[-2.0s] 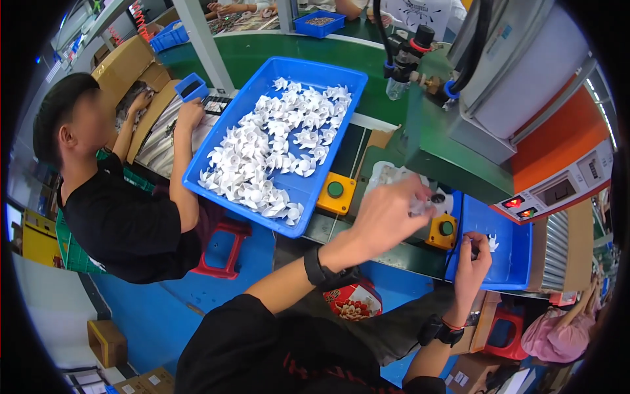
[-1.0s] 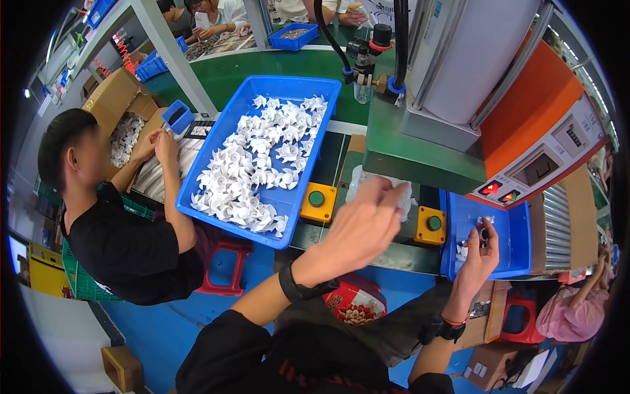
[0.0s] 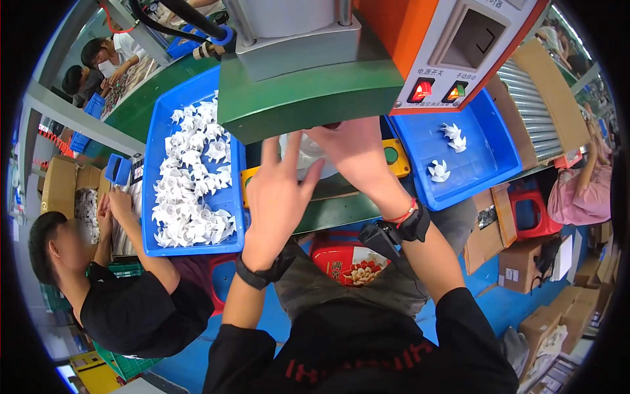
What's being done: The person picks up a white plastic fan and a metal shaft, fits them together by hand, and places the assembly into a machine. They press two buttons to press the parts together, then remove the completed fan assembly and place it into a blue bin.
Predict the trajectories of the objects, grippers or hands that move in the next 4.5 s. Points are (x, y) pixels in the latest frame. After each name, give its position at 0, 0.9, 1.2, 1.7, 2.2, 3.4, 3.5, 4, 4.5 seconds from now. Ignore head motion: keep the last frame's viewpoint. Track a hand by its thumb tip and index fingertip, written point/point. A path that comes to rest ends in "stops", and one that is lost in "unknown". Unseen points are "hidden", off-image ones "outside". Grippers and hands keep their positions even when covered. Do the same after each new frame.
white plastic fan: (311, 146) (311, 146) (314, 138) (305, 137) (432, 169) stops
left hand: (320, 163)/(303, 140) (294, 149)/(283, 137) (306, 140)/(293, 127) (299, 143)/(283, 135) (407, 152)/(407, 137) (259, 197)/(253, 184) (263, 184)/(258, 174) (253, 194)/(250, 187) (294, 160)/(284, 141)
right hand: (311, 128)/(319, 108) (415, 163)/(423, 139) (446, 153)/(455, 142) (472, 163)/(480, 159) (469, 158)/(475, 154) (403, 169)/(401, 152) (409, 172)/(409, 154) (395, 188)/(396, 163) (495, 80)/(494, 74)

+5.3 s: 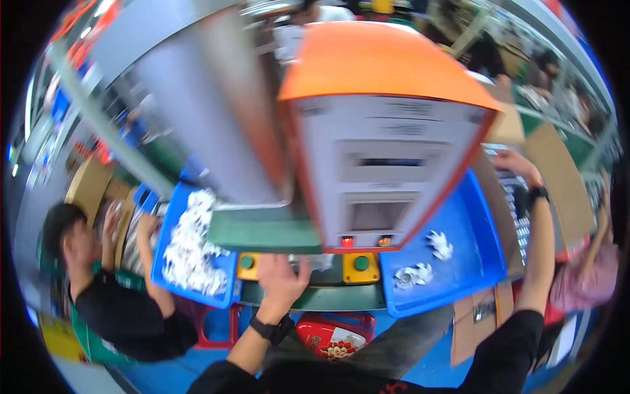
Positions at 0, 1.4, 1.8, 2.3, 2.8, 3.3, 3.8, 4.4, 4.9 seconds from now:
long stack of metal rings: hidden hidden hidden hidden hidden hidden hidden (507, 153) (545, 157)
left hand: (305, 257)/(290, 243) (302, 256)/(295, 260) (300, 256)/(291, 253) (302, 255)/(293, 252) (304, 255)/(297, 258) (304, 255)/(296, 259) (304, 255)/(296, 259) (302, 255)/(296, 259) (301, 255)/(291, 255)
right hand: (496, 164)/(496, 163) (504, 158)/(507, 161) (501, 159)/(507, 162) (501, 159)/(509, 161) (501, 159)/(509, 161) (503, 157)/(510, 160) (501, 158)/(506, 160) (508, 149)/(508, 152) (558, 148)/(547, 146)

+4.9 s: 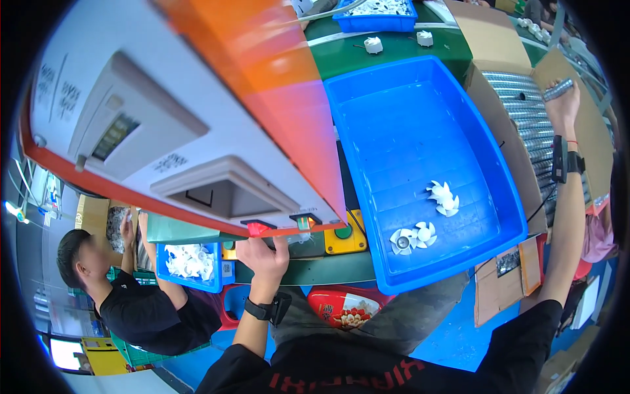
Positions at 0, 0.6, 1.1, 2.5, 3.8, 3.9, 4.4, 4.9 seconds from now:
white plastic fan: hidden (271, 205) (403, 226) (414, 177) stops
white plastic fan: hidden hidden hidden hidden (194, 217) (207, 218) (270, 212) (266, 211)
white plastic fan: hidden hidden hidden hidden (172, 216) (182, 220) (206, 229) (232, 238)
long stack of metal rings: (557, 91) (539, 175) (446, 286) (294, 228) (358, 290) (357, 290) (352, 300) (355, 265)
left hand: (280, 229)/(271, 230) (269, 206)/(259, 197) (388, 257)/(383, 235) (212, 242)/(217, 218) (198, 211)/(178, 200) (211, 210)/(186, 203) (283, 220)/(268, 213) (256, 234)/(238, 220)
right hand: (571, 81)/(558, 78) (558, 150)/(540, 141) (467, 272)/(450, 249) (269, 206)/(274, 196) (360, 267)/(353, 257) (358, 267)/(351, 257) (351, 286)/(347, 274) (345, 258)/(348, 246)

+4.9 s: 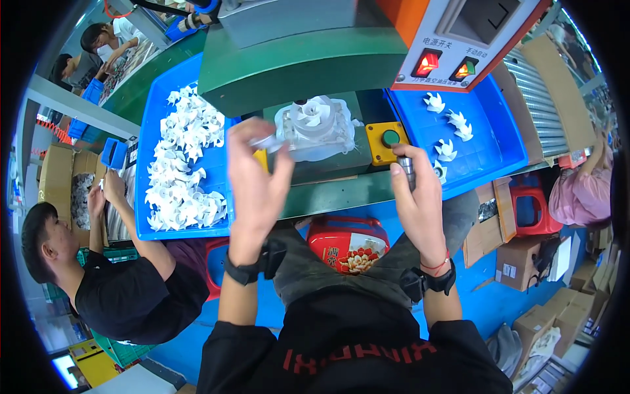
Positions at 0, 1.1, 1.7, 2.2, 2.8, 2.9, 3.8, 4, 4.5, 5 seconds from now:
white plastic fan: (309, 114) (313, 110) (487, 142) stops
white plastic fan: (268, 146) (285, 117) (296, 125) (305, 119) (313, 113) (313, 113) (318, 112) (318, 112) (317, 112) (311, 113)
long stack of metal rings: (407, 172) (445, 210) (425, 164) (331, 95) (404, 148) (409, 146) (424, 150) (424, 151) (423, 150) (408, 152)
left hand: (290, 146)/(271, 126) (319, 114)/(302, 96) (282, 117)/(290, 104) (301, 96)/(308, 97) (268, 169)/(264, 161) (285, 155)/(281, 145) (314, 107)/(305, 98) (317, 108)/(304, 101) (314, 106)/(308, 97) (254, 180)/(247, 178)
right hand: (397, 166)/(396, 155) (440, 209)/(443, 194) (409, 165)/(410, 144) (312, 99)/(312, 81) (406, 148)/(401, 133) (406, 148)/(401, 133) (412, 146)/(413, 135) (411, 147)/(412, 135) (410, 146)/(411, 134) (406, 152)/(407, 139)

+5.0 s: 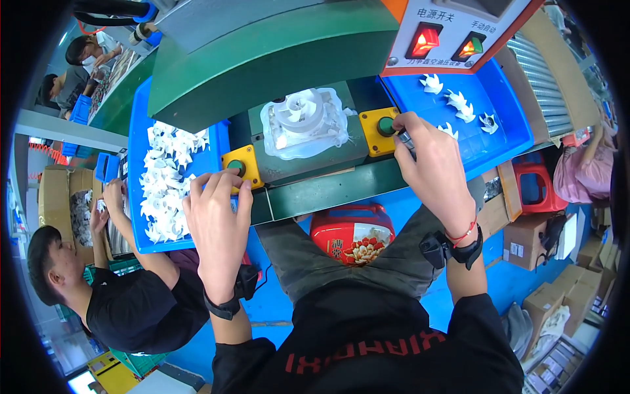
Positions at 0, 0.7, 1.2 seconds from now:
long stack of metal rings: (407, 141) (432, 137) (466, 137)
left hand: (245, 184)/(238, 182) (255, 127)/(249, 112) (315, 116)/(302, 107)
right hand: (404, 141)/(404, 127) (417, 134)/(419, 122) (447, 128)/(451, 118)

